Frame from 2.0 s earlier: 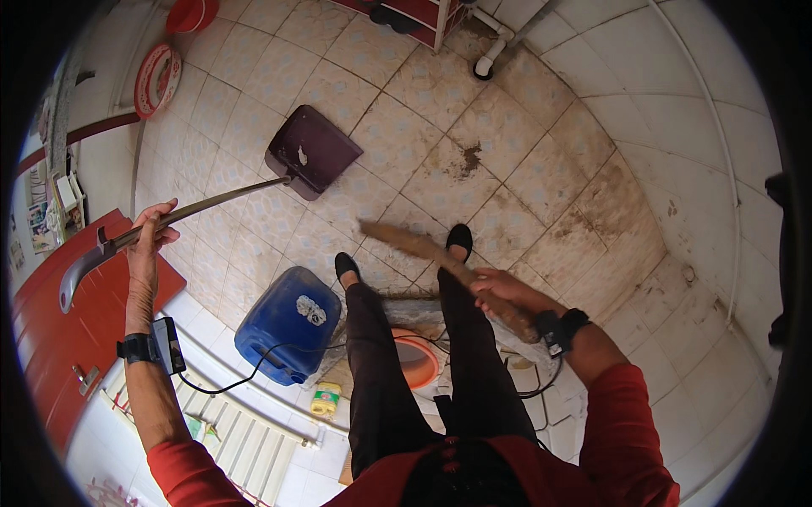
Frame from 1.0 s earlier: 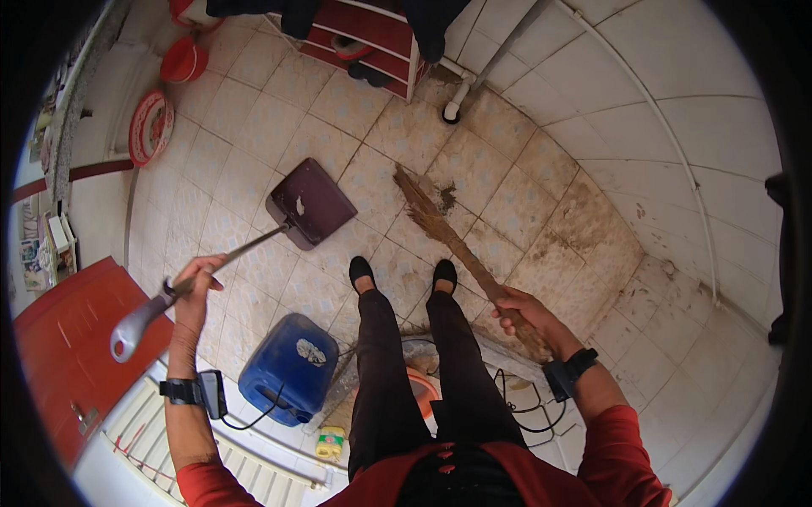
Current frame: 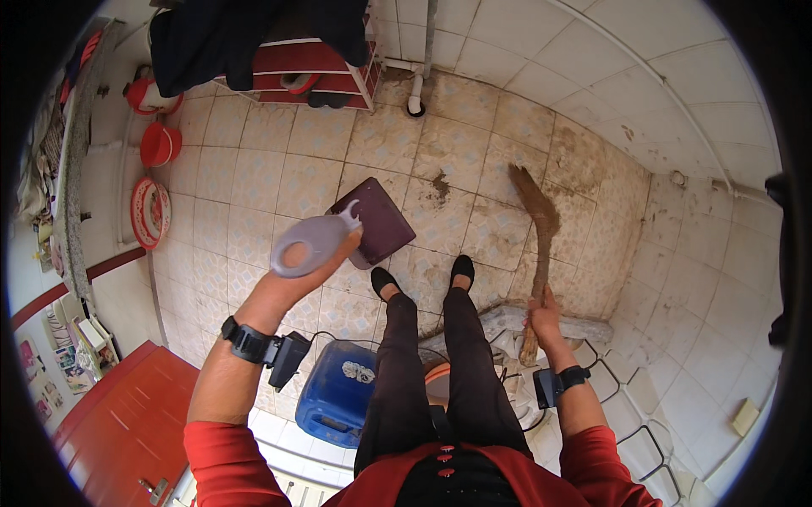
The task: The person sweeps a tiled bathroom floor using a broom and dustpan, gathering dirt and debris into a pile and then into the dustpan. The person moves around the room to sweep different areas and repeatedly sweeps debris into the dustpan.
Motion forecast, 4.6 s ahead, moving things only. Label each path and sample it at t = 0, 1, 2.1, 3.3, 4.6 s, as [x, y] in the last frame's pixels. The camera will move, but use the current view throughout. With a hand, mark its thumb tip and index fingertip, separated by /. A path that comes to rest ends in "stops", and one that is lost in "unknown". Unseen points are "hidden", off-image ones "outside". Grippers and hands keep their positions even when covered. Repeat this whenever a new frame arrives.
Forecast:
brown straw broom: [544, 243] [517, 231] [425, 208] [473, 183] [466, 181]
purple long-handled dustpan: [376, 224] [368, 218] [341, 214] [344, 215] [335, 219]
left hand: [357, 236]/[349, 239] [329, 209]/[325, 219] [282, 290]/[282, 278] [351, 270]/[336, 260] [287, 301]/[280, 290]
right hand: [528, 303]/[543, 286] [537, 310]/[544, 285] [483, 271]/[480, 244] [518, 223]/[520, 216] [517, 248]/[529, 232]

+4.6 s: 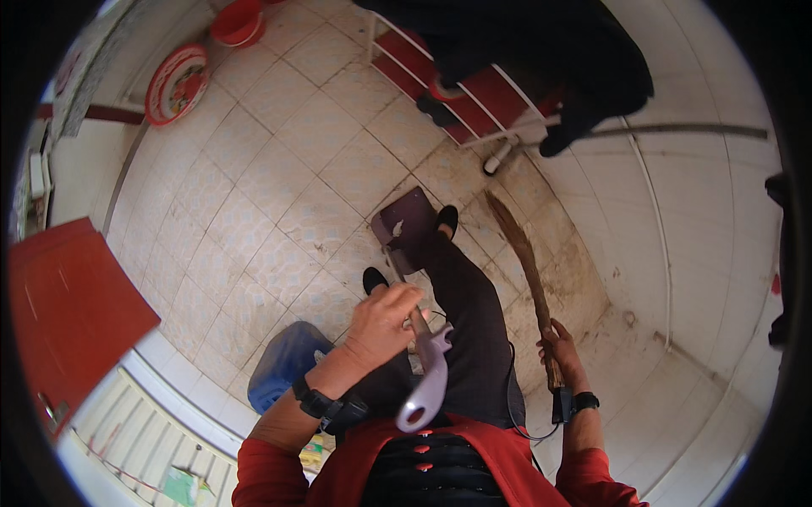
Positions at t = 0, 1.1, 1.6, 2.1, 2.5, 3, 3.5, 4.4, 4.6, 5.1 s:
brown straw broom: [529, 266] [596, 281] [512, 288] [426, 298] [554, 268] [523, 237] [528, 218] [513, 245] [521, 241] [503, 203]
purple long-handled dustpan: [405, 228] [414, 241] [387, 250] [372, 240] [356, 217] [356, 205] stops
left hand: [426, 315]/[421, 301] [493, 310]/[487, 302] [439, 310]/[431, 302] [396, 315]/[391, 302] [344, 304]/[340, 290] [261, 266]/[256, 249] [241, 254]/[219, 231] [334, 412]/[335, 407] [327, 411]/[328, 406] [334, 414]/[335, 411]
right hand: [546, 330]/[549, 320] [587, 319]/[589, 312] [504, 341]/[508, 331] [475, 362]/[469, 349] [553, 308]/[553, 301] [521, 291]/[530, 273] [524, 274]/[532, 255] [515, 324]/[520, 308] [515, 324]/[521, 308] [500, 259]/[514, 239]

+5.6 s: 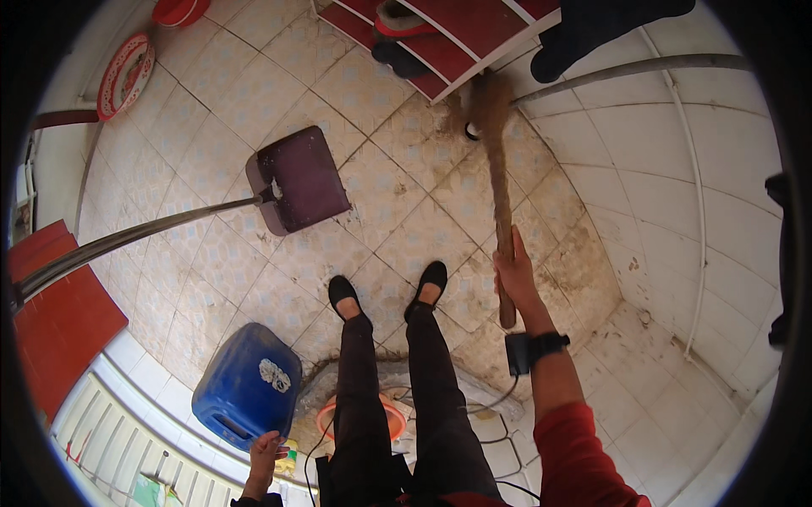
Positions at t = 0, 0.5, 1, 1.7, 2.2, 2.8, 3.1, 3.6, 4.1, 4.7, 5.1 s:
brown straw broom: [497, 165] [474, 194] [472, 186] [491, 181] [499, 188] [576, 258] [590, 223] [569, 184] [546, 201] [551, 229] [563, 203]
left hand: [275, 439]/[277, 434] [282, 439]/[283, 434] [281, 438]/[283, 432] [285, 438]/[289, 431] [271, 435]/[274, 429] [257, 422]/[258, 417] [299, 447]/[298, 444] [330, 455]/[329, 451] [341, 454]/[342, 449] [337, 453]/[338, 448] [323, 441]/[325, 437]
right hand: [502, 261]/[518, 233] [484, 282]/[499, 255] [477, 276]/[491, 251] [512, 285]/[532, 243] [511, 309]/[533, 267] [545, 376]/[568, 347] [587, 339]/[603, 309] [574, 271]/[583, 245] [550, 291]/[552, 268] [559, 300]/[546, 282] [554, 249]/[542, 254]

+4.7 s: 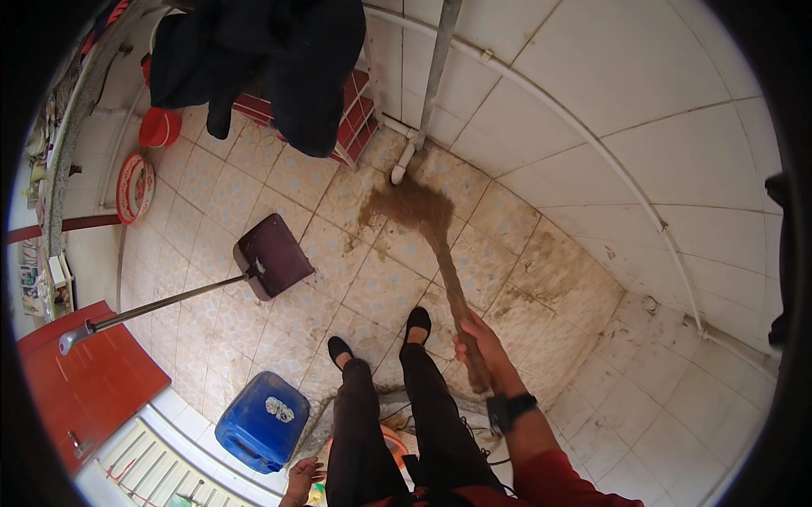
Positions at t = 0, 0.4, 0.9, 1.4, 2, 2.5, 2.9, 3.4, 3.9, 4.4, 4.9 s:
brown straw broom: [443, 253] [443, 227] [444, 223] [410, 265] [374, 220] [383, 220] [394, 234] [388, 263] [388, 285] [507, 286] [361, 308]
left hand: [313, 464]/[316, 460] [303, 454]/[306, 452] [252, 432]/[255, 429] [248, 425]/[252, 422] [251, 428]/[255, 425] [247, 432]/[252, 430] [253, 434]/[258, 432] [245, 428]/[249, 426] [265, 433]/[268, 431] [252, 421]/[256, 418] [252, 419]/[256, 417]
right hand: [461, 317]/[458, 303] [445, 272]/[434, 279] [442, 292]/[439, 292] [408, 351]/[423, 332] [365, 307]/[383, 288] [369, 283]/[385, 270] [382, 307]/[402, 292] [382, 353]/[401, 335] [377, 348]/[386, 337] [480, 327]/[478, 325] [348, 377]/[364, 368]

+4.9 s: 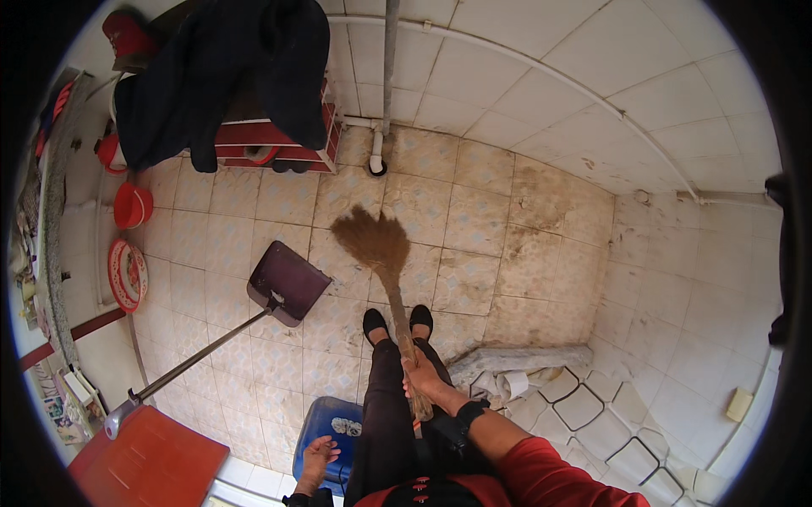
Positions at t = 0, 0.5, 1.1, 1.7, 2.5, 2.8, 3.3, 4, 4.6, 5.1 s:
brown straw broom: [392, 289] [495, 286] [479, 266] [596, 338] [599, 310] [607, 306] [616, 266] [609, 239] [597, 234] [670, 268]
left hand: [328, 442]/[330, 439] [306, 430]/[309, 428] [288, 402]/[290, 398] [343, 404]/[340, 399] [374, 357]/[365, 354] [386, 330]/[375, 330] [377, 327]/[370, 326] [399, 347]/[389, 346] [435, 385]/[426, 382] [450, 347]/[443, 343]
right hand: [405, 357]/[415, 345] [489, 343]/[473, 354] [476, 366]/[466, 366] [582, 383]/[578, 382] [583, 362]/[577, 360] [588, 324]/[585, 323] [602, 302]/[600, 303] [610, 295]/[604, 294] [597, 279]/[594, 275] [669, 349]/[663, 343]

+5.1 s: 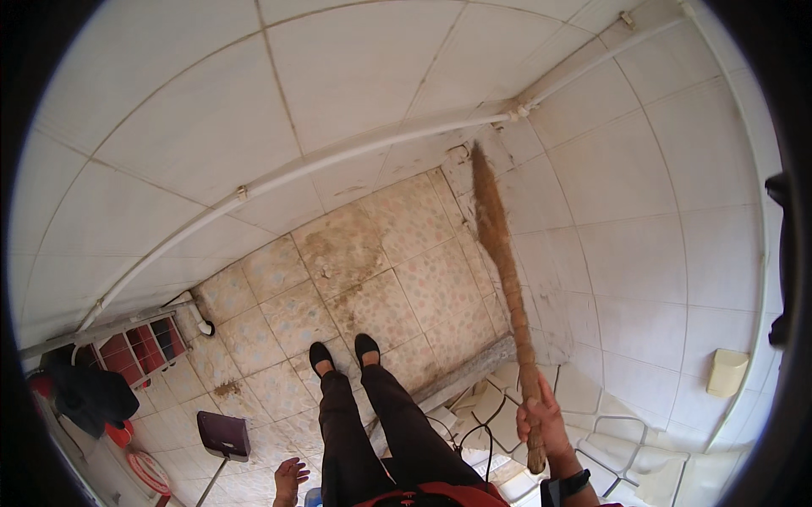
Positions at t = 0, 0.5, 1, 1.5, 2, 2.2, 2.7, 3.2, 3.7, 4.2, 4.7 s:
brown straw broom: [505, 264] [473, 247] [450, 305] [457, 252] [369, 274] [313, 310] [287, 335] [271, 277] [287, 336] [441, 364] [335, 378]
left hand: [297, 465]/[297, 459] [285, 469]/[285, 464] [293, 482]/[294, 480] outside outside outside outside outside outside outside outside
right hand: [532, 397]/[537, 371] [485, 324]/[490, 312] [449, 365]/[456, 353] [461, 328]/[471, 312] [367, 316]/[376, 308] [324, 366]/[340, 343] [328, 403]/[338, 378] [298, 321]/[305, 285] [344, 398]/[348, 370] [444, 407]/[447, 401] [380, 448]/[384, 423]

